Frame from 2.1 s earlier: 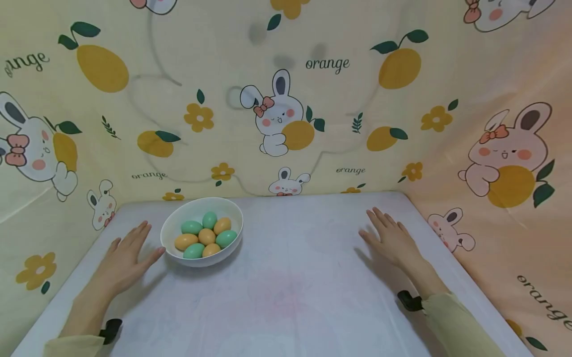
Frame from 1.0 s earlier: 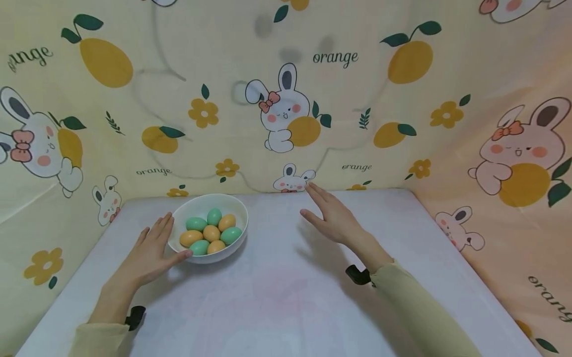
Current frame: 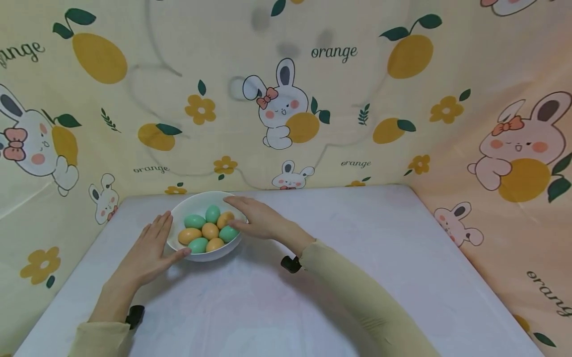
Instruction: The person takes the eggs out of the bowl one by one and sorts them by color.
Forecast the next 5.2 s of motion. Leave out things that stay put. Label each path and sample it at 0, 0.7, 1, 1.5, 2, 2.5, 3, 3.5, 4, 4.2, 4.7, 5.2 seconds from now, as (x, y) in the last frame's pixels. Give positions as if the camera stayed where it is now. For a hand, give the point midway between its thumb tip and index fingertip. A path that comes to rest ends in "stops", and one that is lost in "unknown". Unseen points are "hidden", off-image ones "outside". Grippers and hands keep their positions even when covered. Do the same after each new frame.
orange egg: (210, 230) (210, 230) (210, 230) (208, 232) (207, 230) (205, 227) (206, 216) (221, 208) (255, 201) (268, 201) (285, 206) (292, 212)
right hand: (231, 211) (215, 223) (214, 228) (213, 232) (211, 230) (208, 226) (209, 219) (226, 210) (260, 203) (272, 202) (289, 206) (296, 211)

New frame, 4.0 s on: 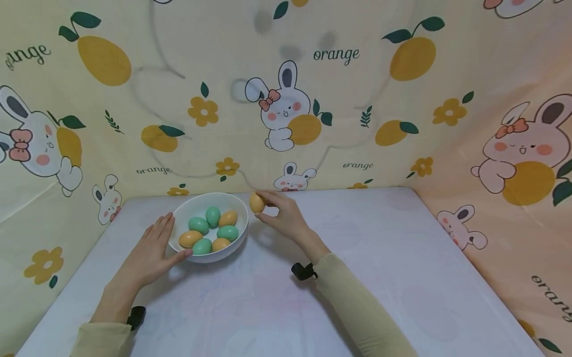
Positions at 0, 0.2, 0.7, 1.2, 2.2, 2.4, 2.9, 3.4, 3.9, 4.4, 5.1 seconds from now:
orange egg: (256, 202) (270, 202) (286, 208) (294, 214) stops
right hand: (261, 204) (274, 204) (290, 208) (298, 213) (299, 213) (299, 213) (298, 208) (278, 199) (245, 203) (213, 220) (196, 235)

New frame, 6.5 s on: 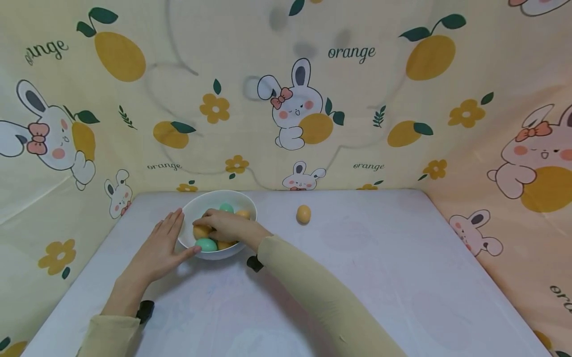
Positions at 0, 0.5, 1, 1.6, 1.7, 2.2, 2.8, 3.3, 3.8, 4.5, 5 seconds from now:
orange egg: (202, 231) (203, 228) (206, 225) (211, 220) (215, 218) (241, 206) (278, 203) (302, 202) (318, 205) (320, 215) (320, 214)
right hand: (206, 231) (205, 226) (208, 225) (216, 220) (219, 219) (245, 208) (283, 203) (307, 202) (322, 204) (323, 212) (324, 211)

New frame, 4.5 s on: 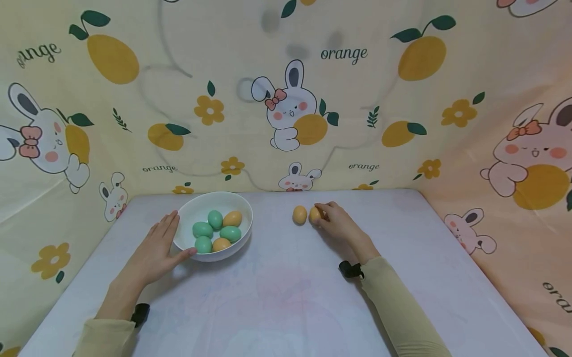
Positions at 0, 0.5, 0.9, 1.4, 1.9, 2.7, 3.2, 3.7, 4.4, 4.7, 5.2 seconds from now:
right hand: (319, 212) (319, 211) (320, 210) (316, 204) (288, 199) (240, 218) (222, 236) (218, 243) (217, 243) (216, 240) (213, 235)

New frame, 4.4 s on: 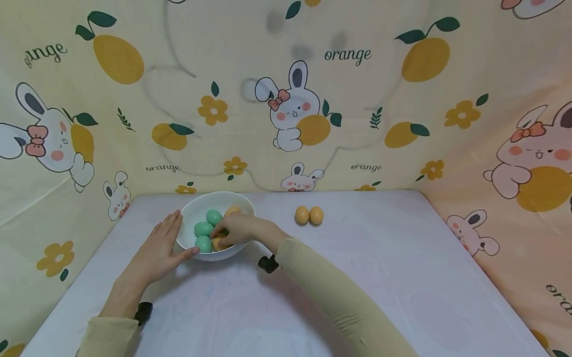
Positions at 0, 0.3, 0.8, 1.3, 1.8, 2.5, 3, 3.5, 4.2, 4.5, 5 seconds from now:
orange egg: (220, 242) (219, 241) (216, 237) (216, 228) (229, 215) (270, 205) (296, 202) (319, 200) (333, 209) (333, 215) (332, 216)
right hand: (219, 242) (219, 240) (216, 235) (216, 228) (232, 215) (273, 204) (299, 200) (321, 198) (335, 206) (334, 211) (333, 212)

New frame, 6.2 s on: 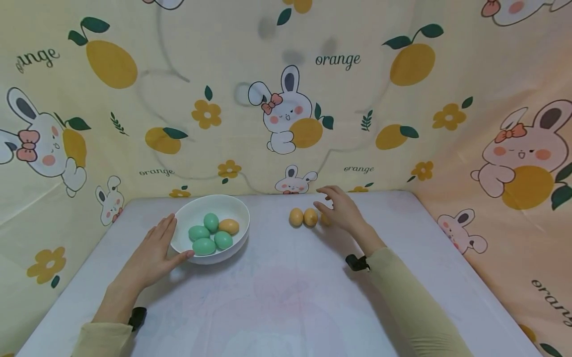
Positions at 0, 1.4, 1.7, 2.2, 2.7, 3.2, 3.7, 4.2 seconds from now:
orange egg: (229, 227) (229, 227) (229, 227) (226, 227) (224, 226) (220, 222) (222, 211) (228, 204)
right hand: (321, 197) (232, 215) (227, 221) (225, 227) (226, 228) (224, 223) (225, 214) (233, 205)

